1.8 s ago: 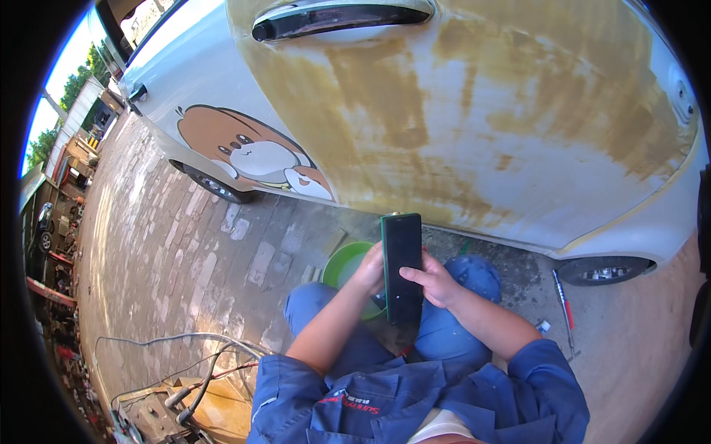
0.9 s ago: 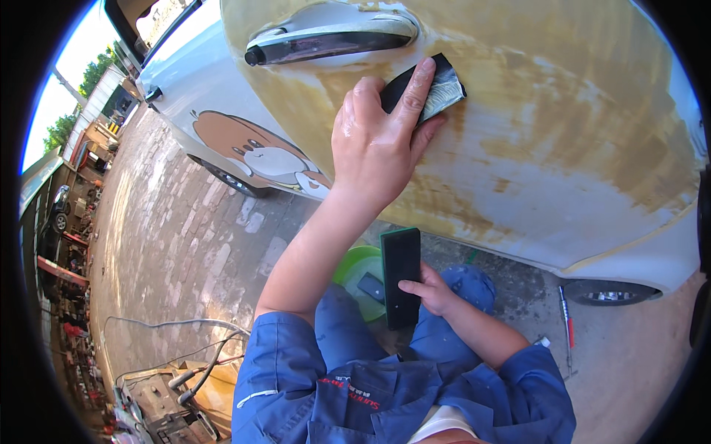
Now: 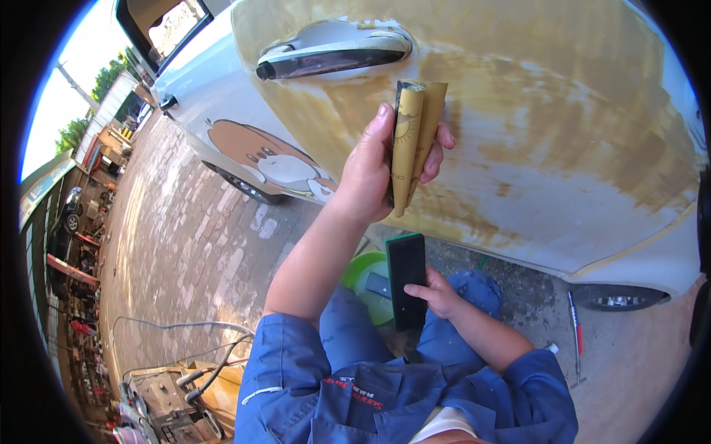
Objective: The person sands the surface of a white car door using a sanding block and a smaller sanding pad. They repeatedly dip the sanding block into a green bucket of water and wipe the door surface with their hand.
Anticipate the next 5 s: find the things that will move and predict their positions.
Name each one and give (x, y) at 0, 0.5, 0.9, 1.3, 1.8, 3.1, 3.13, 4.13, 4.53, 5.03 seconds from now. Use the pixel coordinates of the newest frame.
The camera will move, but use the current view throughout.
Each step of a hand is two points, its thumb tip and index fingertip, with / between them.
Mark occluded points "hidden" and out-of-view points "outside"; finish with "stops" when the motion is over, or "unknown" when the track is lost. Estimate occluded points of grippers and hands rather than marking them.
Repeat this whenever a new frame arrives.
black and green sanding block: (408, 281) (408, 281) (407, 280) (408, 281) (405, 283) (401, 282) (399, 283) (388, 287) (387, 286) (385, 281)
folded black and tan sandpaper: (417, 139) (430, 132) (428, 100) (421, 90) (448, 88) (470, 79) (475, 73) (505, 78) (542, 97) (595, 114)
left hand: (391, 107)/(441, 116) (405, 125)/(415, 117) (433, 106)/(404, 67) (436, 116)/(428, 68) (450, 114)/(459, 64) (450, 114)/(445, 54) (453, 112)/(451, 52) (489, 129)/(504, 55) (530, 140)/(550, 74) (583, 158)/(613, 96)
right hand: (405, 290)/(398, 266) (405, 289)/(398, 268) (405, 288)/(399, 266) (405, 289)/(400, 269) (403, 294)/(398, 270) (398, 292)/(394, 269) (398, 293)/(394, 271) (388, 296)/(384, 274) (387, 295)/(383, 272) (383, 291)/(379, 272)

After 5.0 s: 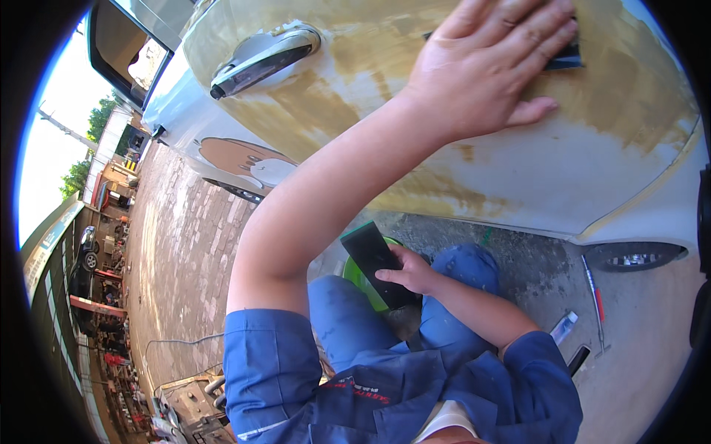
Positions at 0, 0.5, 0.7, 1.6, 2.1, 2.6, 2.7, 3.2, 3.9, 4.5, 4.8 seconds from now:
black and green sanding block: (379, 264) (380, 266) (384, 266) (386, 270) (387, 270) (415, 258) (419, 255) (399, 267) (400, 280) (407, 312) (394, 309)
folded black and tan sandpaper: (541, 48) (587, 65) (610, 71) (652, 87) (660, 101) (379, 106) (351, 141) hidden hidden hidden hidden
left hand: (541, 100)/(556, 21) (580, 115)/(598, 53) (588, 109)/(618, 55) (619, 108)/(651, 68) (638, 130)/(664, 85) (371, 128)/(375, 100) (359, 159)/(356, 137) (381, 241)/(395, 240) (400, 261)/(410, 260) (340, 134)/(356, 134) (389, 254)/(395, 255)
right hand: (377, 274)/(373, 256) (379, 279)/(374, 257) (384, 278)/(377, 261) (384, 282)/(378, 262) (385, 281)/(380, 265) (413, 259)/(407, 240) (417, 257)/(410, 238) (397, 274)/(392, 256) (402, 294)/(393, 271) (407, 331)/(402, 305) (395, 330)/(390, 302)

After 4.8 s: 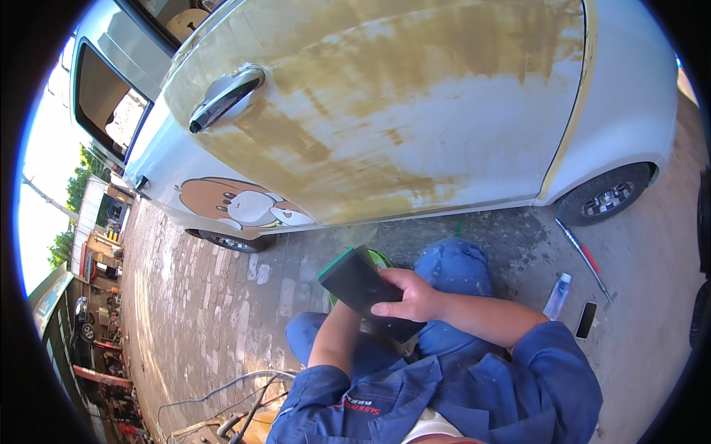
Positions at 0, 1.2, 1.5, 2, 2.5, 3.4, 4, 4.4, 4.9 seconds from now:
black and green sanding block: (370, 293) (359, 280) (366, 269) (369, 268) (372, 266) (380, 254) (400, 256) (403, 252) (388, 250)
folded black and tan sandpaper: hidden hidden hidden hidden (368, 160) (467, 114) (506, 102) (448, 112) (425, 157)
left hand: (368, 267)/(374, 266) (336, 206)/(352, 204) (343, 242)/(354, 240) (360, 246)/(378, 237) (368, 175)/(358, 142) (450, 122)/(477, 104) (482, 117)/(501, 93) (433, 125)/(447, 106) (415, 164)/(429, 150)
right hand: (375, 312)/(365, 288) (363, 298)/(357, 279) (360, 275)/(362, 261) (363, 266)/(361, 257) (377, 287)/(380, 260) (391, 277)/(391, 254) (396, 274)/(401, 247) (399, 274)/(407, 244) (392, 273)/(394, 251)

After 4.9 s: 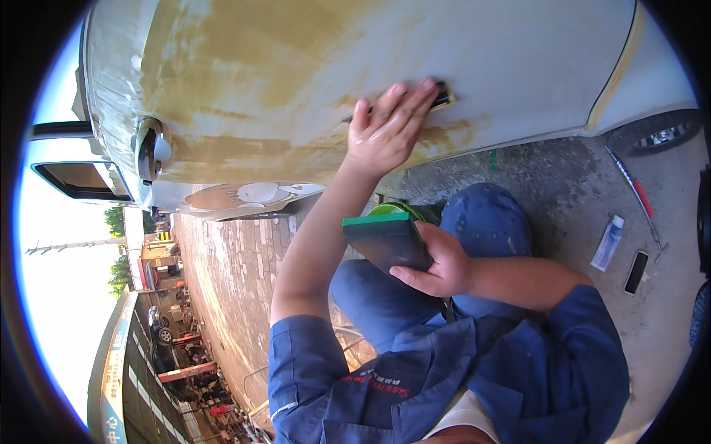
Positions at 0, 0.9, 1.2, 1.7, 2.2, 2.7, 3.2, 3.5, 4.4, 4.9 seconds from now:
black and green sanding block: (389, 244) (403, 223) (401, 228) (425, 220) (416, 223) (448, 243) (439, 230) (433, 231) (397, 227) (391, 236)
folded black and tan sandpaper: (422, 100) (412, 112) (435, 100) (432, 119) (468, 79) (470, 57) (467, 57) (428, 147) (392, 165) (377, 185)
left hand: (411, 112)/(425, 90) (413, 111)/(430, 88) (418, 111)/(433, 89) (438, 119)/(437, 95) (482, 114)/(444, 76) (486, 106)/(442, 69) (475, 102)/(434, 59) (433, 159)/(432, 136) (392, 176)/(388, 156) (373, 200)/(375, 187)
right hand: (397, 271)/(396, 245) (400, 249)/(406, 229) (402, 250)/(403, 228) (415, 248)/(415, 220) (411, 250)/(407, 219) (422, 270)/(422, 237) (419, 260)/(416, 226) (419, 256)/(418, 223) (402, 249)/(400, 227) (394, 250)/(385, 220)

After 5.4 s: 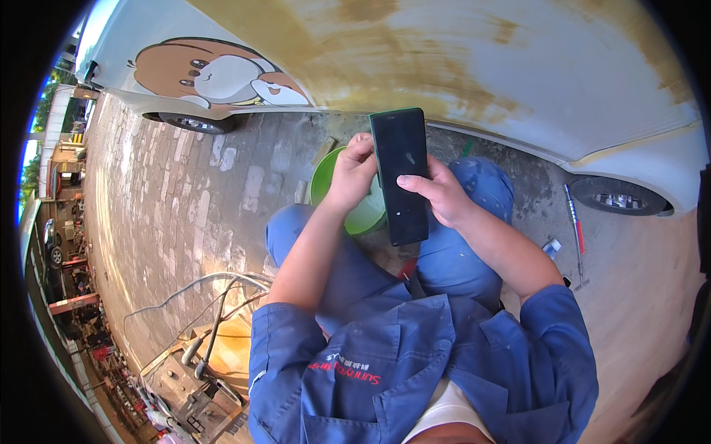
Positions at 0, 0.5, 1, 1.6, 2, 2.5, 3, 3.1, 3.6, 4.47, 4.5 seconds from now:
black and green sanding block: (402, 175) (417, 164) (408, 185) (403, 206) (405, 226) (385, 221) (381, 222) (385, 225) (387, 226) (380, 215) (381, 215)
folded black and tan sandpaper: hidden hidden hidden hidden (432, 181) (408, 178) (404, 179) (410, 179) (406, 181) (404, 177) (403, 176)
left hand: (382, 152)/(389, 143) (387, 150)/(404, 151) (360, 179)/(364, 177) (349, 57)/(384, 52) (325, 115)/(335, 118) (368, 181)/(376, 183) (381, 92)/(405, 94) (403, 12)/(447, 12) (360, 142)/(367, 145) (360, 146)/(369, 146) (363, 135)/(373, 135)
right hand: (402, 179)/(396, 157) (415, 164)/(411, 150) (405, 194)/(399, 176) (406, 224)/(394, 197) (407, 250)/(398, 219) (391, 247)/(382, 219) (385, 246)/(377, 216) (389, 250)/(380, 218) (387, 252)/(380, 220) (381, 246)/(376, 216) (383, 246)/(377, 216)

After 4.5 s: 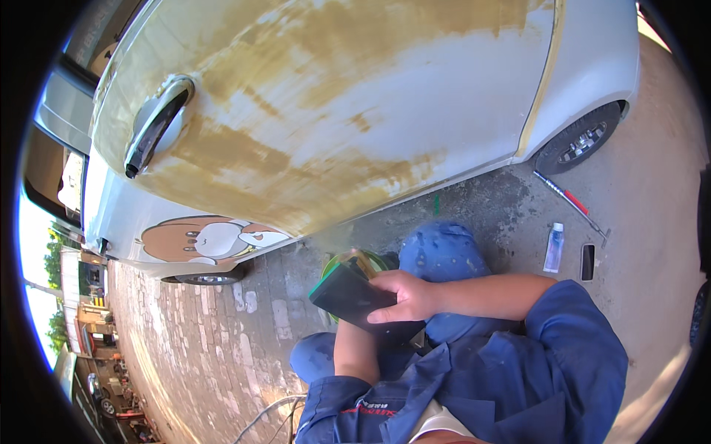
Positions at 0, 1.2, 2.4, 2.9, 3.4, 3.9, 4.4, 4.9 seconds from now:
black and green sanding block: (362, 300) (380, 290) (403, 262) (398, 258) (392, 255) (391, 257) (396, 261) (398, 261)
folded black and tan sandpaper: (364, 264) (386, 249) hidden hidden hidden hidden hidden hidden
left hand: (343, 242)/(351, 237) (405, 81)/(407, 30) (344, 138)/(325, 105) (248, 183)/(215, 200) (292, 207)/(279, 226) (301, 206)/(284, 224) (342, 201)/(307, 211) (402, 206)/(390, 188)
right hand: (372, 322)/(361, 302) (397, 314)/(383, 291) (411, 274)/(394, 257) (404, 267)/(392, 251) (397, 263)/(387, 246) (395, 267)/(388, 249) (402, 277)/(391, 257) (404, 281)/(390, 260)

